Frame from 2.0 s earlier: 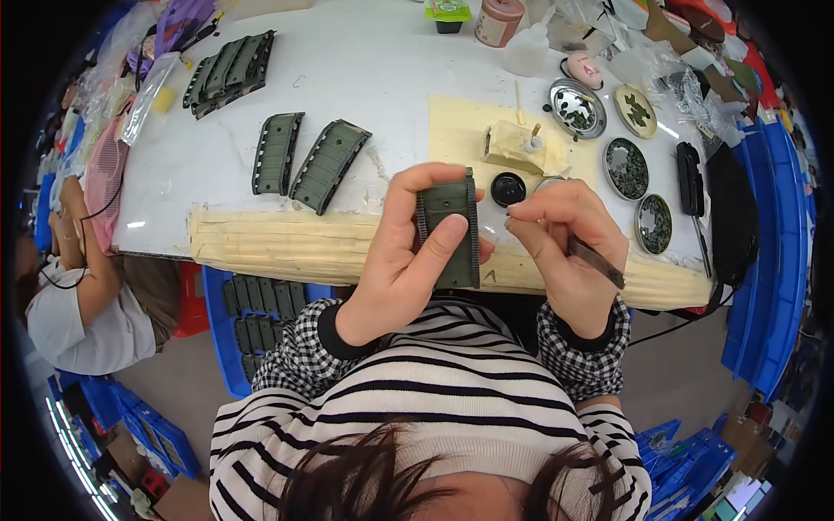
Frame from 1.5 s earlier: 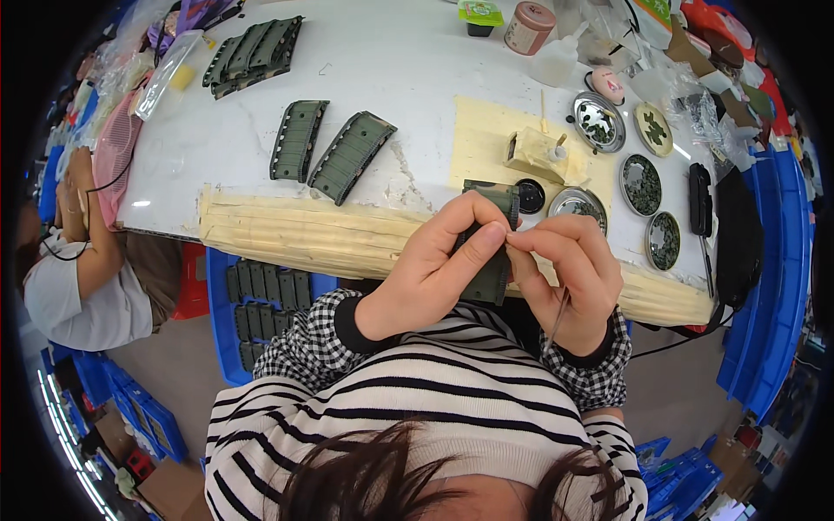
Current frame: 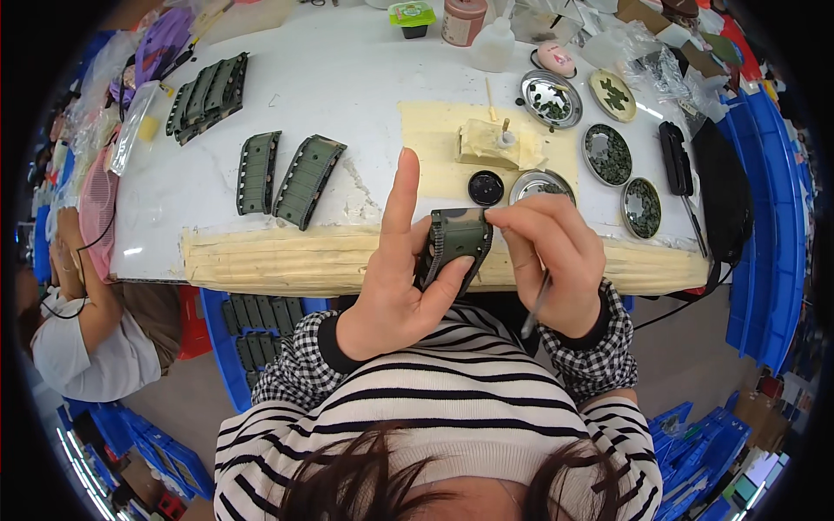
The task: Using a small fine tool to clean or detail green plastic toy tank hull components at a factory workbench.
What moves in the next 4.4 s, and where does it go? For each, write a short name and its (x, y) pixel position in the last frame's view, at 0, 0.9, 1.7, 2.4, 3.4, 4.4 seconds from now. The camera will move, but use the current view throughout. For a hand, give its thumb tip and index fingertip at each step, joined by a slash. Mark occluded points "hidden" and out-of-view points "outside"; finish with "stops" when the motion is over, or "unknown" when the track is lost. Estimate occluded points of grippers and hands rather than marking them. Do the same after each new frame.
green camouflage toy tank hull: (457, 245) (450, 240) (449, 235) (440, 213) (404, 209) (431, 243)
metal tweezers: (540, 294) (652, 207) (668, 214) (569, 258) (522, 267) (496, 293)
left hand: (457, 265)/(403, 162) (457, 253)/(451, 184) (452, 246)/(371, 147) (468, 230)/(476, 222) (436, 218)/(440, 221) (436, 257)/(428, 170)
right hand: (508, 241)/(501, 211) (639, 203)/(646, 201) (656, 202)/(656, 195) (508, 228)/(503, 208) (458, 229)/(459, 207) (467, 236)/(455, 201)

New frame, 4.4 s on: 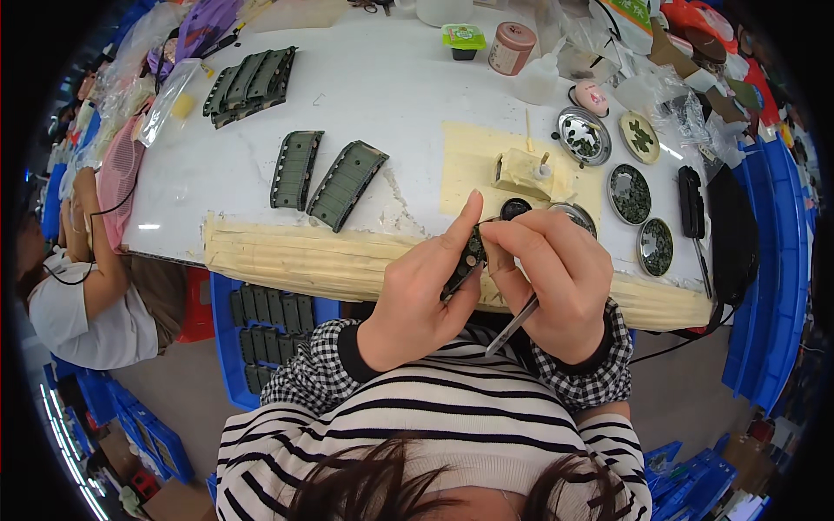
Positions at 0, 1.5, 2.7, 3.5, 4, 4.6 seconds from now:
green camouflage toy tank hull: (465, 260) (457, 250) (457, 270) (451, 247) (459, 253) (468, 239)
metal tweezers: (524, 314) (610, 220) (601, 247) (635, 258) (588, 253) (575, 203)
wooden-handled glue needle: (545, 159) (545, 159) (549, 204) (575, 197) (540, 214) (552, 161)
left hand: (465, 275)/(473, 191) (469, 246)/(481, 203) (447, 223)/(508, 220) (468, 257)/(440, 170) (481, 267)/(452, 177) (443, 239)/(473, 208)
right hand: (501, 259)/(498, 224) (576, 175)/(581, 158) (560, 200)/(549, 194) (596, 192)/(600, 184) (548, 209)/(538, 200) (562, 167)/(567, 161)

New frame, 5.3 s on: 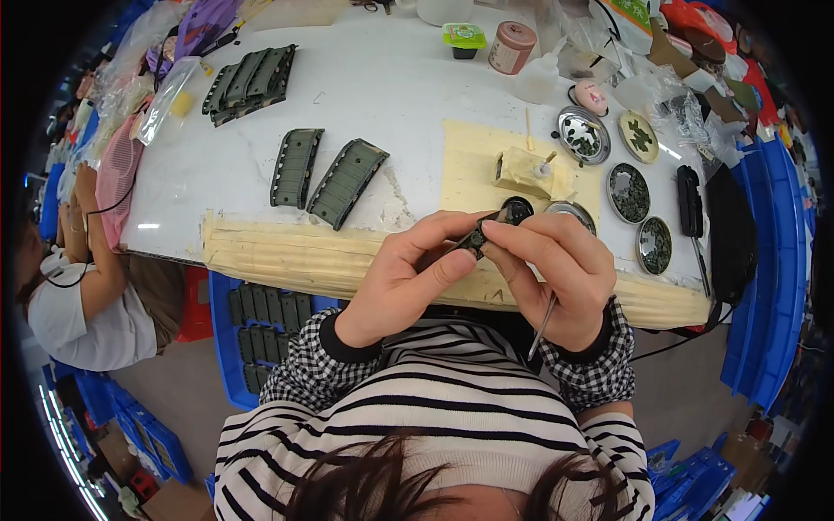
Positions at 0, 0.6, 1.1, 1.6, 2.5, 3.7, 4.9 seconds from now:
green camouflage toy tank hull: (469, 242) (471, 247) (467, 250) (418, 225) (338, 177) stops
green camouflage toy tank hull: (270, 74) (270, 74) (270, 74) (270, 74) (262, 72) (463, 215) (476, 240)
metal tweezers: (547, 313) (585, 294) (563, 321) (587, 292) (593, 296) (548, 287) (606, 247)
left hand: (467, 260)/(482, 220) (429, 243)/(476, 220) (426, 245)/(479, 224) (433, 239)/(407, 187) (285, 70)/(262, 76) (451, 221)/(466, 176) (466, 227)/(478, 220)
right hand: (498, 256)/(498, 224) (516, 259)/(540, 214) (505, 259)/(517, 221) (541, 248)/(547, 224) (553, 258)/(553, 242) (488, 273)/(524, 190) (579, 230)/(576, 221)

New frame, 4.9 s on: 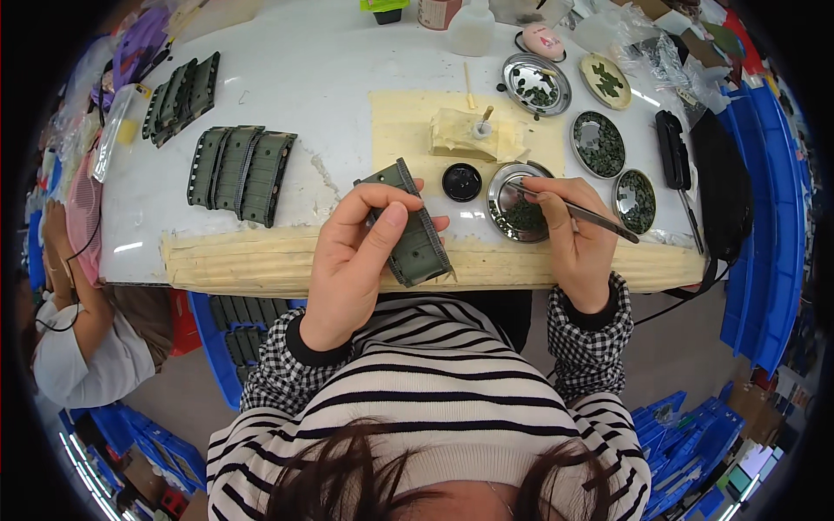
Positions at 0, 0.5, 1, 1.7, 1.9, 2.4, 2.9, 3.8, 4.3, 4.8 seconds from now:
green camouflage toy tank hull: (405, 224) (427, 256) (419, 252) (420, 251) (419, 253) (420, 256) (422, 253) (357, 223) (359, 211) (367, 218)
metal tweezers: (573, 210) (534, 208) (489, 318) (487, 318) (486, 318) (488, 317) (486, 317) (535, 206) (555, 258) (534, 251)
left hand: (396, 210)/(412, 198) (426, 213)/(444, 246) (411, 203)/(430, 239) (411, 202)/(424, 240) (412, 205)/(422, 243) (415, 209)/(425, 247) (416, 208)/(424, 245) (348, 213)/(361, 167) (345, 199)/(360, 168) (361, 201)/(375, 172)
right hand: (538, 194)/(534, 183) (507, 203)/(469, 207) (442, 309)/(442, 263) (442, 308)/(438, 265) (443, 306)/(437, 266) (446, 309)/(440, 266) (445, 304)/(440, 265) (491, 190)/(485, 181) (521, 239)/(498, 221) (481, 239)/(462, 221)

